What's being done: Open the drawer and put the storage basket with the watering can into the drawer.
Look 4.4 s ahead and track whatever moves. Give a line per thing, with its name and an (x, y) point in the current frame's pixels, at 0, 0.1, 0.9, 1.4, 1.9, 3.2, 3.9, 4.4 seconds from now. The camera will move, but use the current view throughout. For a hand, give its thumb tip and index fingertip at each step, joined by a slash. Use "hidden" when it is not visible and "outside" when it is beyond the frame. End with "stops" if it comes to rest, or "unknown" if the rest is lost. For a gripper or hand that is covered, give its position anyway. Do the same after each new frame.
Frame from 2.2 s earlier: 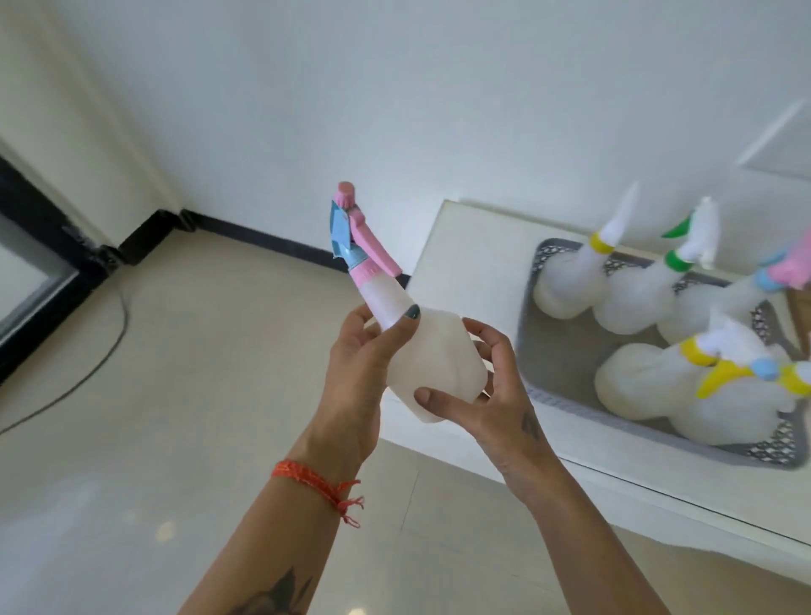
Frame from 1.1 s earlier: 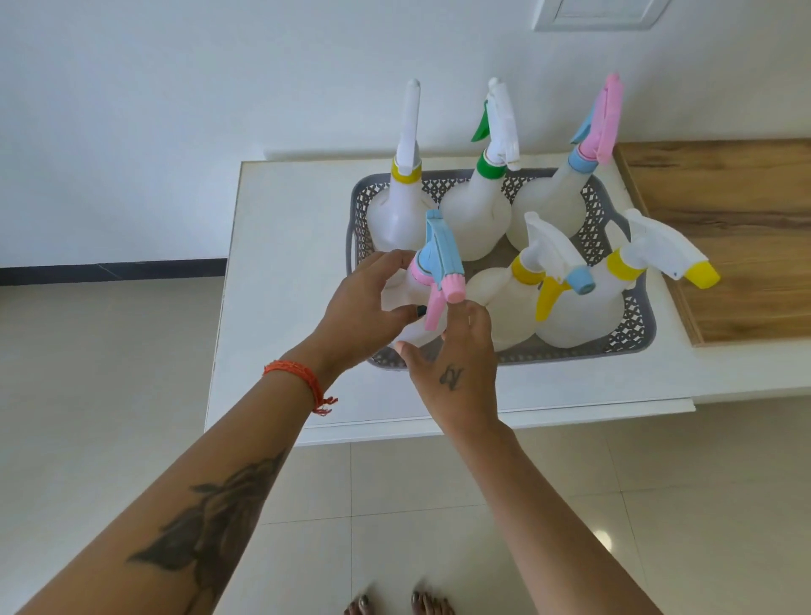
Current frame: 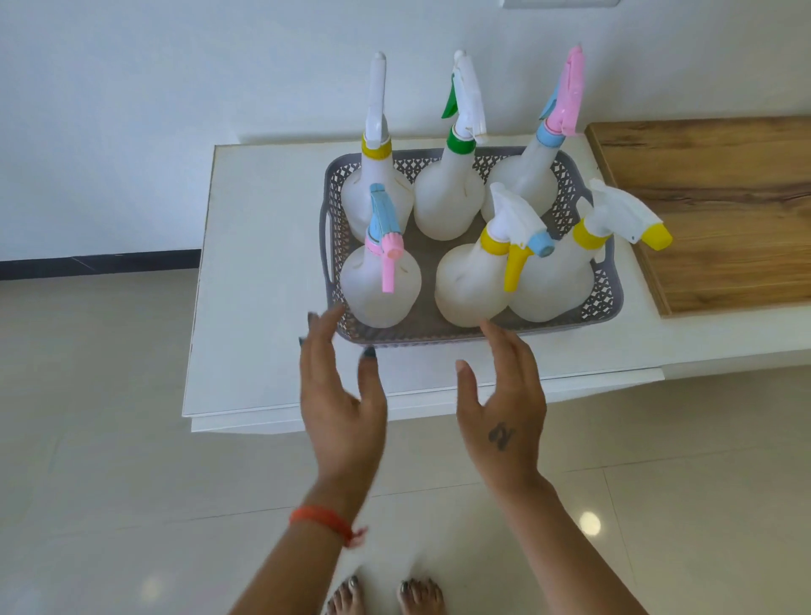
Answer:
white cabinet drawer: (428, 404) (428, 404) (438, 409) (440, 421) (444, 448) (455, 515) (459, 542) (456, 538)
left hand: (365, 353)/(339, 307) (391, 396)/(365, 349) (430, 441)/(405, 400) (433, 479)/(409, 436) (442, 569)/(418, 519) outside outside outside
right hand: (470, 362)/(492, 324) (488, 386)/(511, 347) (466, 443)/(485, 389) (481, 474)/(490, 420) (499, 557)/(503, 495) outside outside outside

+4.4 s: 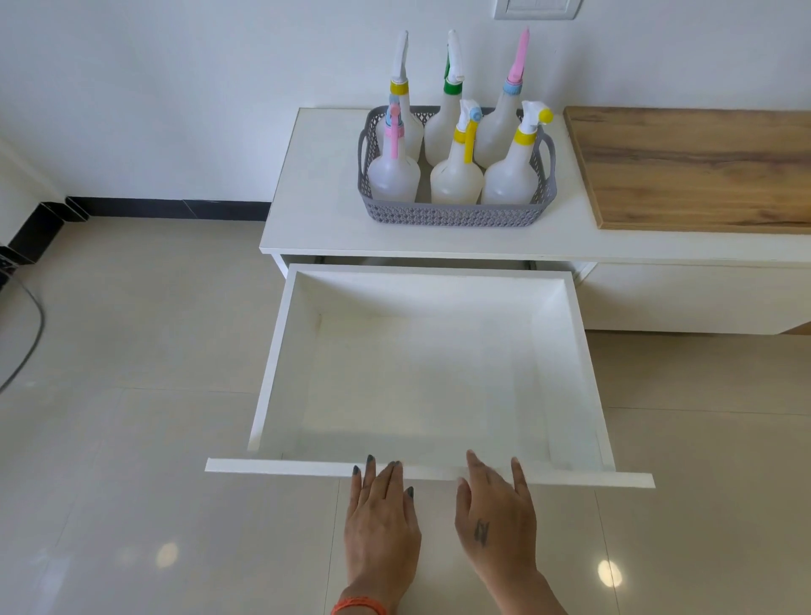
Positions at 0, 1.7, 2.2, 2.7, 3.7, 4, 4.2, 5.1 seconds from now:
spray bottle with blue head and pink trigger: (393, 166) (389, 174) (360, 209) (350, 340) (369, 387) stops
gray plastic storage basket: (455, 180) (454, 183) (446, 220) (434, 342) (426, 376) stops
left hand: (403, 478)/(394, 443) (356, 164)/(360, 163) (326, 190)/(334, 183) (320, 313)/(325, 297) (345, 364)/(343, 353) (346, 366)/(343, 355) (347, 365)/(342, 351) (374, 460)/(369, 427)

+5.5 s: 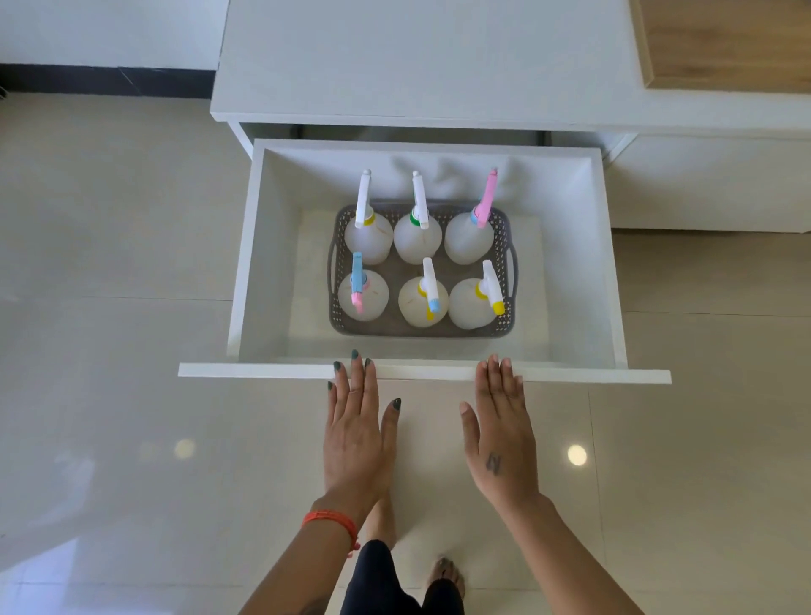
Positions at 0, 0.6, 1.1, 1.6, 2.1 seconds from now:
white cabinet drawer: (426, 264) (427, 231) (429, 209) (426, 195) (421, 195)
left hand: (390, 395)/(359, 355) (393, 318)/(362, 277) (402, 235)/(369, 196) (409, 180)/(371, 137) (418, 171)/(375, 131)
right hand: (470, 401)/(485, 367) (464, 329)/(482, 290) (460, 248)/(479, 209) (461, 185)/(479, 147) (444, 188)/(472, 147)

